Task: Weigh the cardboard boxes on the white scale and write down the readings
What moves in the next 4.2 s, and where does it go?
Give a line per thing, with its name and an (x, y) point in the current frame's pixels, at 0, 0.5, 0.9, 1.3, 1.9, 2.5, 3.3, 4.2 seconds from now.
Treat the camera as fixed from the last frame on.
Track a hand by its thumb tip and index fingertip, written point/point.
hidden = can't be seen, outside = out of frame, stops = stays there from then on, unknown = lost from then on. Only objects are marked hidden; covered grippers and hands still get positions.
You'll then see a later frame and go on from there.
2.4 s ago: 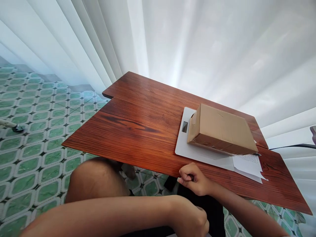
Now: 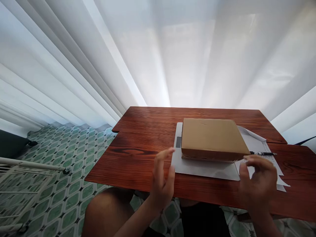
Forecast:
brown cardboard box: (213, 139) (211, 138) (207, 132) (171, 126) (145, 134) (145, 137) (134, 139) (134, 139)
black pen: (264, 153) (264, 153) (264, 153) (264, 153) (264, 153) (264, 153) (264, 153) (254, 150)
left hand: (171, 165)/(173, 150) (185, 139)/(180, 131) (179, 136)/(179, 127) (141, 138)/(144, 128) (115, 150)/(119, 141) (116, 150)/(114, 142) (227, 177)/(245, 173) (279, 194)/(283, 187)
right hand: (240, 164)/(248, 162) (246, 148)/(238, 135) (242, 143)/(233, 129) (199, 135)/(194, 121) (160, 137)/(161, 125) (160, 143)/(161, 132) (266, 143)/(259, 136) (263, 152)/(263, 151)

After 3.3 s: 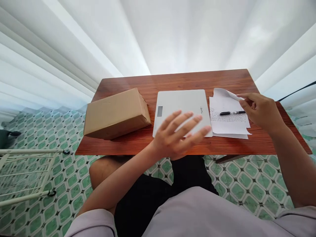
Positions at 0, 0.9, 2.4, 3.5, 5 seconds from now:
black pen: (233, 113) (231, 111) (261, 119) (262, 117) (241, 111)
left hand: (194, 134)/(207, 128) (241, 142)/(246, 137) (237, 142)/(239, 138) stops
right hand: (241, 102)/(236, 97) (238, 112)/(239, 111) (238, 115)/(244, 122) (240, 115)/(244, 122) (246, 110)/(248, 105)

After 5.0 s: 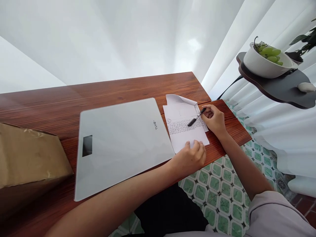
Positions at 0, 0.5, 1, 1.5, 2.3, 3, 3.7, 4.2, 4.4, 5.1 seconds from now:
brown cardboard box: (27, 165) (27, 165) (27, 165) (27, 165) (27, 165) (27, 165) outside outside outside hidden
left hand: (201, 154)/(203, 146) (202, 156)/(203, 148) (172, 191)/(176, 183) (107, 236)/(105, 235) unknown
right hand: (201, 114)/(202, 108) (200, 114)/(198, 111) (202, 111)/(200, 108) (203, 109)/(202, 107) (211, 109)/(208, 99) outside/(36, 141) outside/(16, 153) outside/(5, 155) outside outside

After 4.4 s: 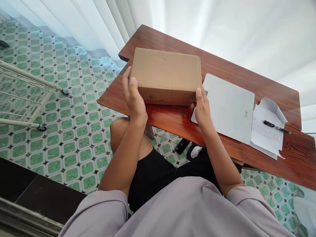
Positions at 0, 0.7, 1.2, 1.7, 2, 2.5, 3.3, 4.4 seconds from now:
brown cardboard box: (166, 76) (188, 54) (257, 71) (256, 92) (252, 96) stops
left hand: (131, 76)/(132, 68) (138, 67)/(140, 46) (217, 73)/(227, 57) (223, 90)/(229, 77) (224, 90)/(225, 80) (222, 95)/(224, 82) (211, 82)/(220, 76) (231, 127)/(249, 124)
right hand: (200, 87)/(195, 76) (231, 86)/(224, 67) (286, 107)/(274, 92) (288, 119)/(274, 108) (284, 121)/(271, 110) (285, 122)/(269, 111) (300, 128)/(302, 112) (166, 151)/(173, 152)

